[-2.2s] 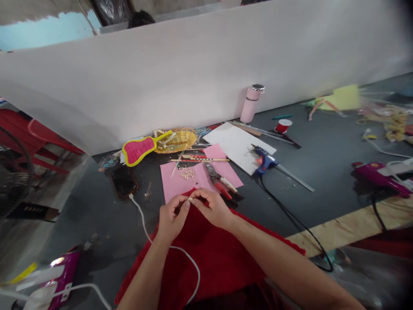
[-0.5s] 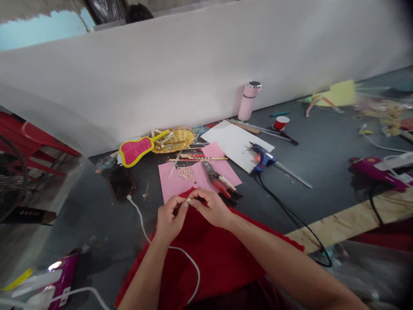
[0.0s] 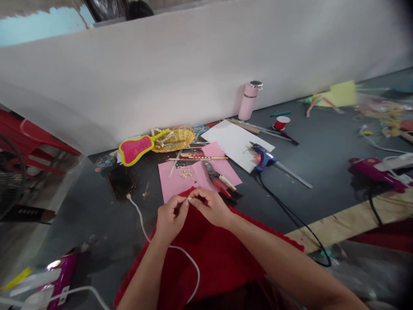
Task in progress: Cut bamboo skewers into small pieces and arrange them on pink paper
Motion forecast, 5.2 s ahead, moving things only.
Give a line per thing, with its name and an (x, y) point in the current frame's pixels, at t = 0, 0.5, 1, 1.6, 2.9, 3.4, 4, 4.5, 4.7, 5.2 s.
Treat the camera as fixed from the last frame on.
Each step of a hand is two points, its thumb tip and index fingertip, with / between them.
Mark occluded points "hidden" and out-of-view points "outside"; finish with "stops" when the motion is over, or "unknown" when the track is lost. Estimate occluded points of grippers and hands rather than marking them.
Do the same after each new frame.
red-handled pruning shears: (216, 180) (216, 180) (216, 180) (216, 180) (201, 179) (192, 197) (192, 200) stops
short bamboo skewer piece: (187, 199) (179, 192) (179, 192) (179, 193) (167, 190) (163, 188) (166, 190) stops
left hand: (187, 203)/(188, 204) (179, 194)/(182, 198) (180, 195)/(183, 199) (180, 195)/(182, 199) (168, 191)/(173, 194) (162, 191)/(166, 192) (165, 192)/(169, 193) (165, 193)/(168, 193) stops
right hand: (191, 199)/(189, 202) (202, 181)/(200, 184) (199, 190)/(193, 185) (196, 192)/(193, 185) (203, 197)/(197, 190) (209, 206)/(197, 205) (208, 207)/(196, 207) (207, 208)/(195, 201) (208, 209)/(193, 189) (207, 210)/(191, 194)

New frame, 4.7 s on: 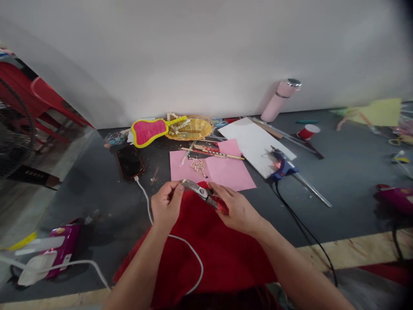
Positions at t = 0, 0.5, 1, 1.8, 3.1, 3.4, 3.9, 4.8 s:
left hand: (181, 186)/(183, 185) (179, 186)/(182, 187) (181, 185)/(186, 193) (184, 186)/(186, 187) (186, 185)/(183, 191) (187, 185)/(187, 187) (188, 187)/(188, 191) (187, 192)/(186, 196)

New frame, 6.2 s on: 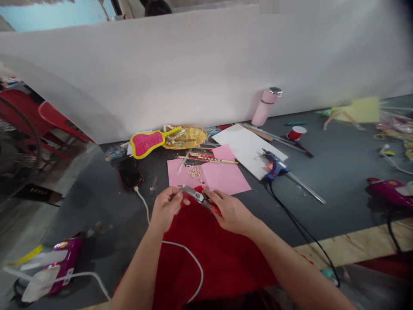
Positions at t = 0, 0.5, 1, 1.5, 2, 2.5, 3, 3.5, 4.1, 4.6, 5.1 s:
red-handled pruning shears: (203, 200) (202, 203) (201, 199) (204, 202) (202, 199) (203, 201) (203, 202) (210, 184) (232, 173) (231, 182) (231, 182)
short bamboo skewer piece: (182, 188) (181, 189) (182, 186) (183, 191) (182, 186) (183, 188) (183, 189) (178, 187) (182, 188) (177, 187) (172, 186)
left hand: (184, 192)/(181, 197) (182, 196)/(178, 200) (185, 192)/(185, 196) (185, 197)/(183, 200) (185, 192)/(184, 196) (185, 193)/(181, 199) (183, 192)/(184, 197) (181, 189)/(181, 193) (185, 190)/(185, 193) (181, 189)/(181, 191) (176, 187)/(178, 190)
right hand: (216, 211)/(203, 191) (216, 214)/(201, 195) (214, 212)/(203, 190) (219, 212)/(203, 193) (216, 211)/(203, 190) (218, 211)/(203, 192) (212, 214)/(201, 199) (217, 196)/(215, 179) (233, 181)/(239, 168) (205, 190)/(199, 188) (195, 183)/(193, 183)

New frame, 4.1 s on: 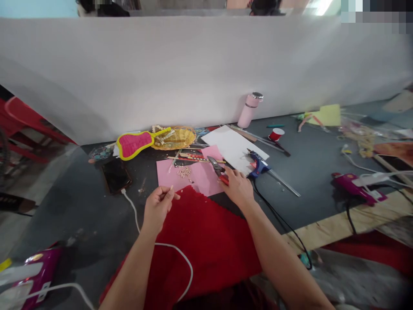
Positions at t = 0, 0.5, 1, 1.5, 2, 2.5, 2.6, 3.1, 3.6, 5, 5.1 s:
short bamboo skewer piece: (171, 188) (166, 187) (161, 187) (159, 186) (162, 186) (176, 192) (180, 192) stops
left hand: (174, 190)/(174, 193) (170, 189)/(170, 192) (165, 187)/(167, 191) (163, 188)/(165, 191) (165, 188)/(167, 191) (178, 194)/(180, 195) (181, 196)/(183, 198) (181, 196)/(184, 193) stops
right hand: (221, 180)/(226, 167) (194, 189)/(188, 187) (184, 183)/(182, 183) (189, 178)/(192, 179) (191, 175)/(187, 174) (189, 194)/(184, 187) (188, 195)/(183, 189) (191, 193)/(185, 190) (190, 178)/(179, 174) (173, 173)/(173, 177) (183, 178)/(183, 182)

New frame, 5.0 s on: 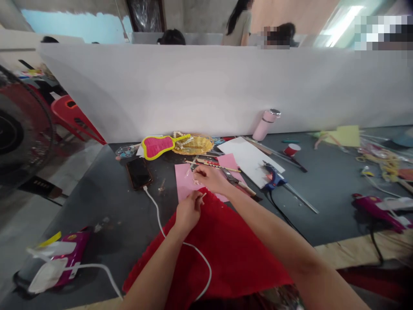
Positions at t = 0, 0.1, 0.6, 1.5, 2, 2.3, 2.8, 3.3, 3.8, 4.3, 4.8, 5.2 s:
left hand: (200, 199)/(203, 198) (198, 198)/(203, 196) (204, 197)/(204, 199) (206, 198)/(207, 202) (206, 200)/(207, 202) (207, 199)/(208, 202) (208, 199)/(208, 203) (208, 200)/(209, 205) (207, 199)/(207, 204) (207, 200)/(208, 207) (207, 202)/(209, 202) (206, 201)/(207, 203)
right hand: (196, 176)/(195, 180) (206, 181)/(205, 185) (210, 195)/(208, 198) (210, 197)/(208, 198) (212, 196)/(210, 199) (212, 197)/(210, 198) stops

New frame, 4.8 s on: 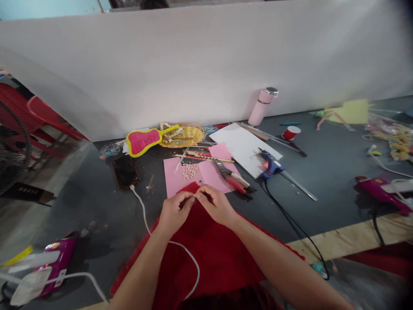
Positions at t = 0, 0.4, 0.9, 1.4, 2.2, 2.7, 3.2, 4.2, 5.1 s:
short bamboo skewer piece: (194, 195) (194, 195) (194, 196) (194, 195) (194, 195) (194, 196) (194, 195) (194, 195) (178, 182)
left hand: (194, 199)/(196, 198) (192, 198)/(195, 199) (193, 199)/(195, 199) (192, 199)/(195, 198) (192, 199)/(193, 200) (192, 199)/(192, 201) (192, 199)/(192, 201) (192, 199)/(193, 201) (178, 188)/(183, 192)
right hand: (198, 194)/(197, 199) (196, 197)/(195, 198) (196, 195)/(196, 198) (196, 196)/(196, 197) (196, 196)/(195, 197) (196, 195)/(195, 198) (196, 195)/(195, 199) (196, 195)/(195, 199) (196, 173)/(195, 173)

